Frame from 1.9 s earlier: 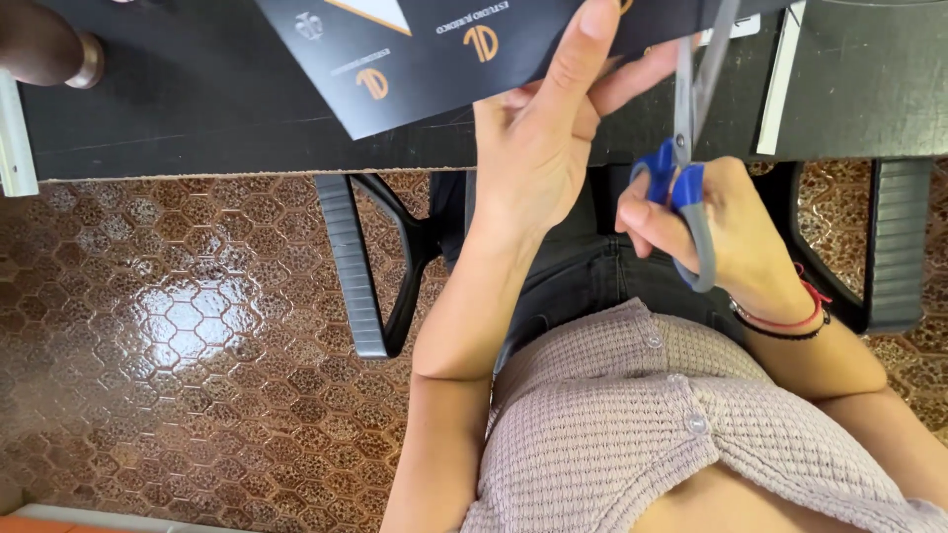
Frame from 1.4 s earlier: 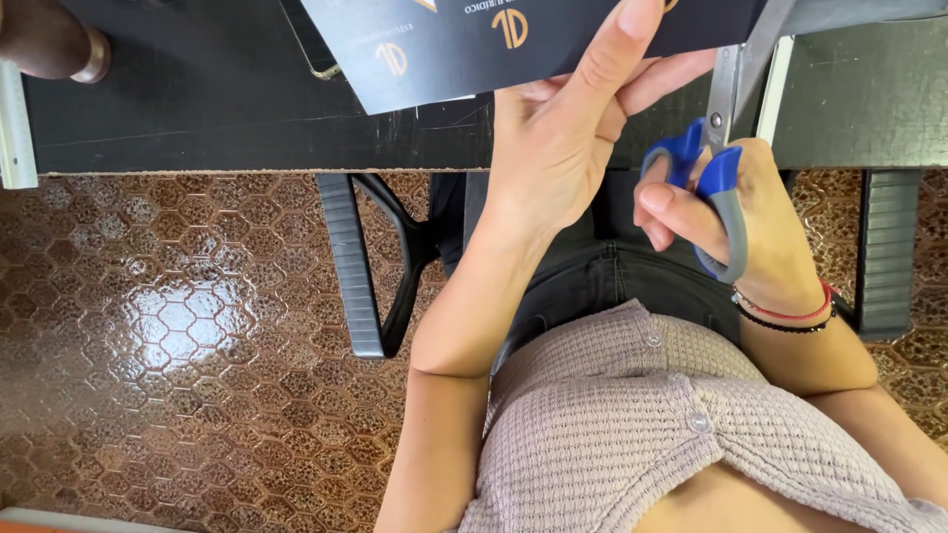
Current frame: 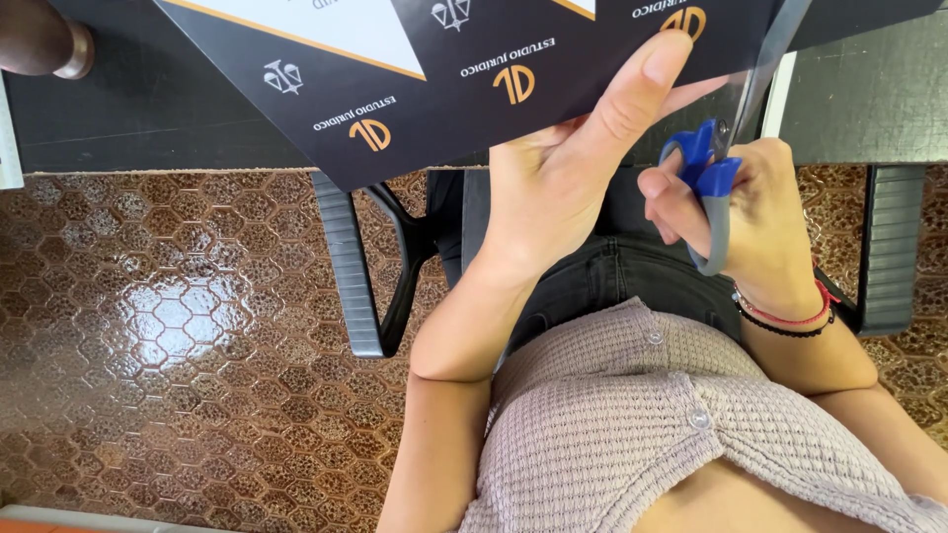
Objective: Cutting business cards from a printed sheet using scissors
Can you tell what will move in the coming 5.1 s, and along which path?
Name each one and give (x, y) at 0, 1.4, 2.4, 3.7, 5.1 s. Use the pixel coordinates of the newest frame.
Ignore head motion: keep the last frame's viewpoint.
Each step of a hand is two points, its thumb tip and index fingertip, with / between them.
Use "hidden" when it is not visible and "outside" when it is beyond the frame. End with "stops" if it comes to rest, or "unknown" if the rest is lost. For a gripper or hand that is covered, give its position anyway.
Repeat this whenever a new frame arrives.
blue and grey scissors: (720, 148) (720, 154) (730, 144) (683, 96) (841, 3)
printed strip of business cards: (518, 62) (527, 73) (596, 44) outside (667, 49)
left hand: (671, 66)/(682, 34) (678, 81)/(684, 57) (692, 103)/(695, 108) (643, 30)/(659, 111) (632, 65)/(608, 72)
right hand: (642, 171)/(664, 225) (643, 172)/(686, 249) (651, 165)/(691, 238) (626, 111)/(664, 172) (727, 48)/(748, 36)

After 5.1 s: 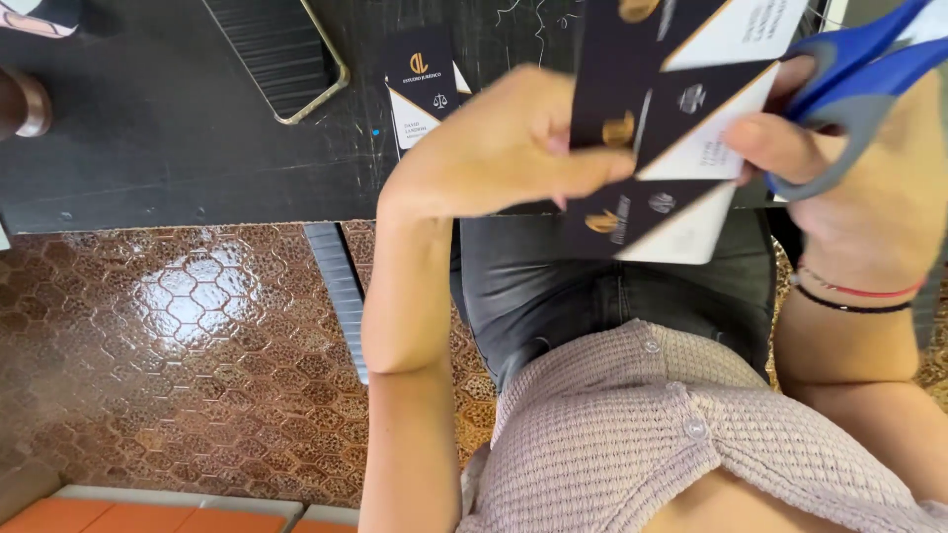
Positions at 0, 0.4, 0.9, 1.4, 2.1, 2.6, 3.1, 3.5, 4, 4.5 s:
blue and grey scissors: (881, 67) (922, 69) (693, 183) (701, 164) (711, 159) (715, 162) (718, 160) (719, 156) (715, 161) (716, 165)
printed strip of business cards: (674, 118) (734, 27) (676, 39) (734, 60) (773, 51) (785, 54) (794, 52) (803, 47) (811, 50) (820, 55)
left hand: (634, 150)/(607, 155) (624, 81)/(645, 41) (611, 39)/(633, 7) (634, 85)/(645, 69) (647, 95)/(661, 62) (656, 96)/(667, 66) (663, 100)/(669, 83) (666, 100)/(672, 76) (672, 108)/(674, 78) (675, 120)/(678, 80)
right hand: (744, 114)/(769, 87) (808, 18)/(788, 27) (625, 249)/(672, 289) (622, 227)/(664, 265) (632, 214)/(663, 252) (629, 208)/(669, 261) (628, 203)/(673, 264) (633, 193)/(667, 246) (634, 195)/(671, 253) (628, 199)/(675, 262)

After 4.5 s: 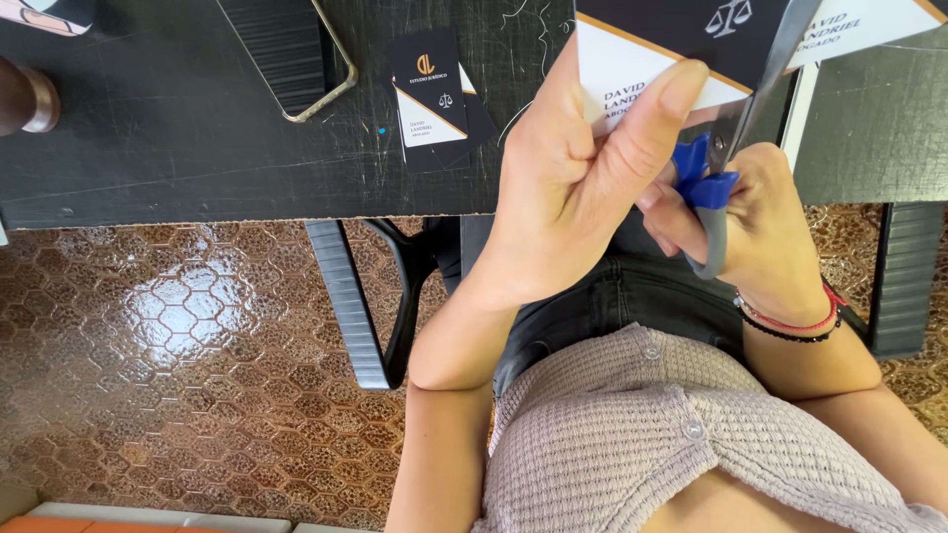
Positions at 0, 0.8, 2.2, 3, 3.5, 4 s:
blue and grey scissors: (717, 155) (718, 166) (726, 165) (673, 195) (673, 225) (677, 226)
printed strip of business cards: (818, 33) outside outside (724, 121) stops
navy and white business card: hidden (702, 5) (727, 24) (570, 76) (613, 100) (621, 104)
left hand: (684, 95)/(684, 63) (690, 114)/(692, 86) (707, 133)/(706, 120) (587, 117)/(590, 123) (623, 145)/(640, 112) (631, 154)/(647, 120)
right hand: (632, 189)/(678, 252) (659, 209)/(695, 253) (656, 195)/(699, 249) (616, 247)/(643, 296) (613, 267)/(643, 293) (614, 263)/(653, 304)

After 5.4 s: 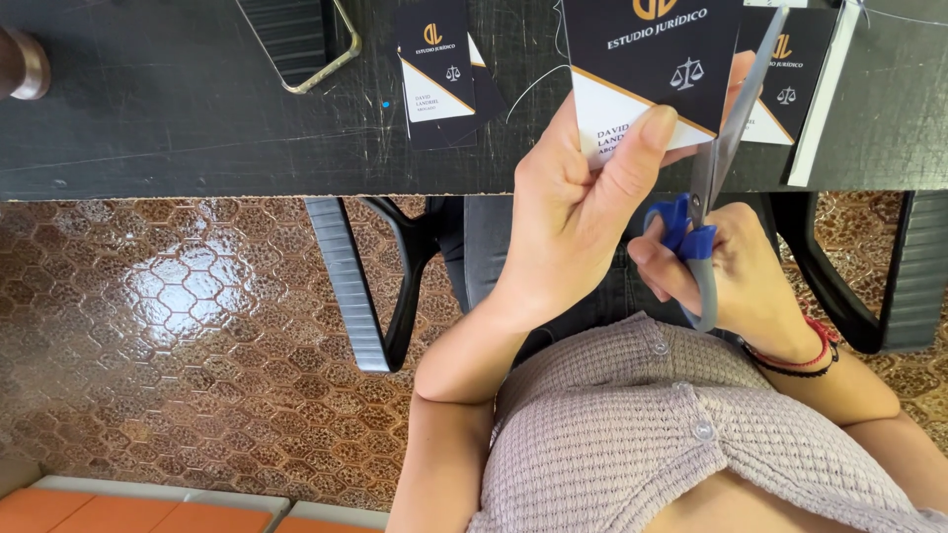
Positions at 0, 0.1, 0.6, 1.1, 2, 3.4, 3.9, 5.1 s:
blue and grey scissors: (698, 207) (698, 208) (701, 207) (704, 207) (721, 199) (837, 58) (715, 187) (797, 136)
navy and white business card: (649, 71) (651, 71) (663, 72) (676, 73) (713, 94) (623, 92) (671, 94) (672, 100)
left hand: (658, 128)/(670, 94) (659, 129)/(673, 94) (666, 127)/(678, 98) (679, 132)/(703, 95) (699, 170)/(699, 165) (631, 171)/(637, 135) (662, 169)/(674, 141) (666, 180)/(680, 177)
right hand: (630, 241)/(670, 293) (630, 241)/(669, 293) (640, 237)/(679, 296) (645, 243)/(664, 281) (659, 231)/(699, 280) (697, 99)/(714, 124) (636, 208)/(681, 226) (688, 134)/(706, 160)

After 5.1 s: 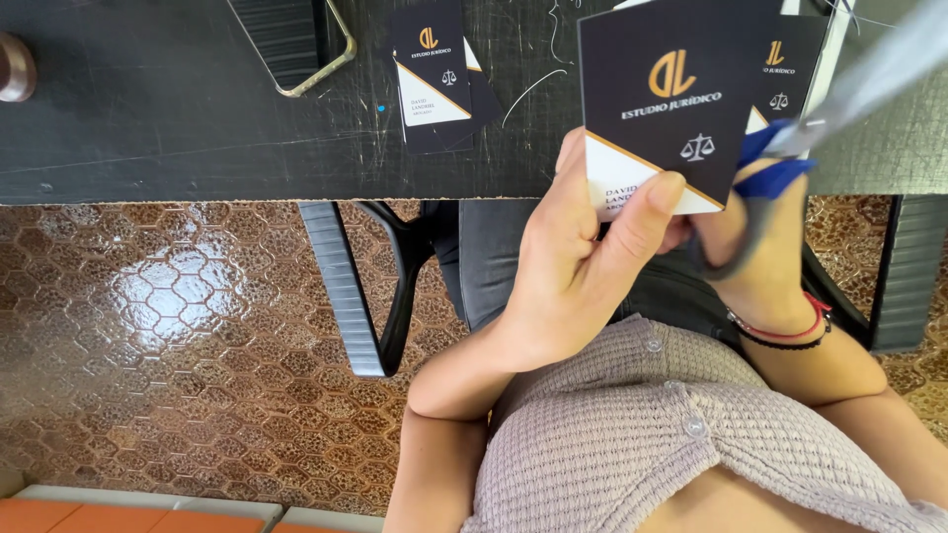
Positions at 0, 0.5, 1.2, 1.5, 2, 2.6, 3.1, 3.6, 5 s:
blue and grey scissors: (789, 145) (876, 128) (719, 205) (721, 206) (725, 211) (910, 66) (705, 209) (716, 215) (730, 213)
navy and white business card: (670, 111) (649, 141) (678, 150) (684, 155) (684, 159) (712, 227) (641, 157) (670, 181) (676, 188)
left hand: (665, 191)/(678, 186) (635, 137)/(636, 115) (652, 147)/(618, 48) (661, 158)/(629, 62) (666, 160)/(638, 65) (683, 204)/(691, 101) (639, 156)/(577, 46) (661, 179)/(611, 65) (666, 184)/(625, 67)
right hand: (684, 143)/(701, 168) (703, 168)/(720, 187) (654, 252)/(665, 271) (662, 254)/(671, 293) (665, 255)/(679, 295) (862, 15)/(807, 99) (627, 255)/(634, 255) (649, 264)/(667, 293) (637, 261)/(660, 296)

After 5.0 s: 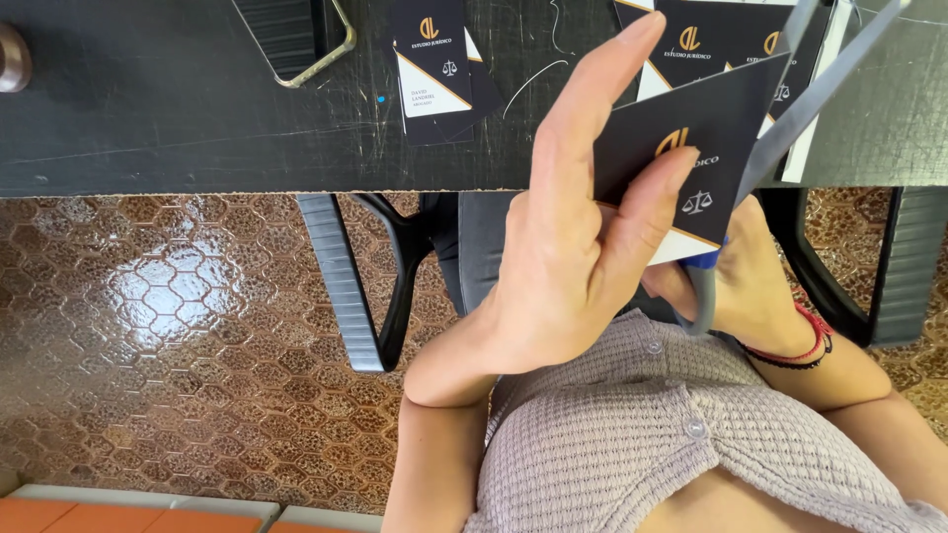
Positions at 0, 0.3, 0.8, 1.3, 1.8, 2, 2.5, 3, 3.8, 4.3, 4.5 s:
blue and grey scissors: (733, 200) (737, 200) (746, 185) (885, 153) (942, 79) (934, 68) (890, 101) (737, 164) (746, 172) stops
printed strip of business cards: (733, 41) (733, 41) (733, 41) (733, 41) (770, 49) (777, 43) hidden hidden hidden hidden hidden
navy and white business card: (684, 163) (685, 161) (675, 162) (432, 24) (447, 49) stops
left hand: (671, 166)/(631, 45) (673, 171)/(634, 49) (653, 154)/(584, 27) (531, 72)/(480, 33) (686, 151)/(673, 97) (692, 147)/(666, 88) outside/(646, 9) (712, 19)/(693, 39) (748, 32)/(709, 71) (746, 41)/(719, 68) (743, 44)/(723, 64)
right hand: (640, 250)/(662, 285) (639, 254)/(663, 279) (651, 224)/(672, 273) (892, 97)/(866, 91) (851, 63)/(880, 21) (820, 48)/(888, 18) (830, 166)/(746, 144) (658, 219)/(695, 279) (667, 225)/(702, 280) stops

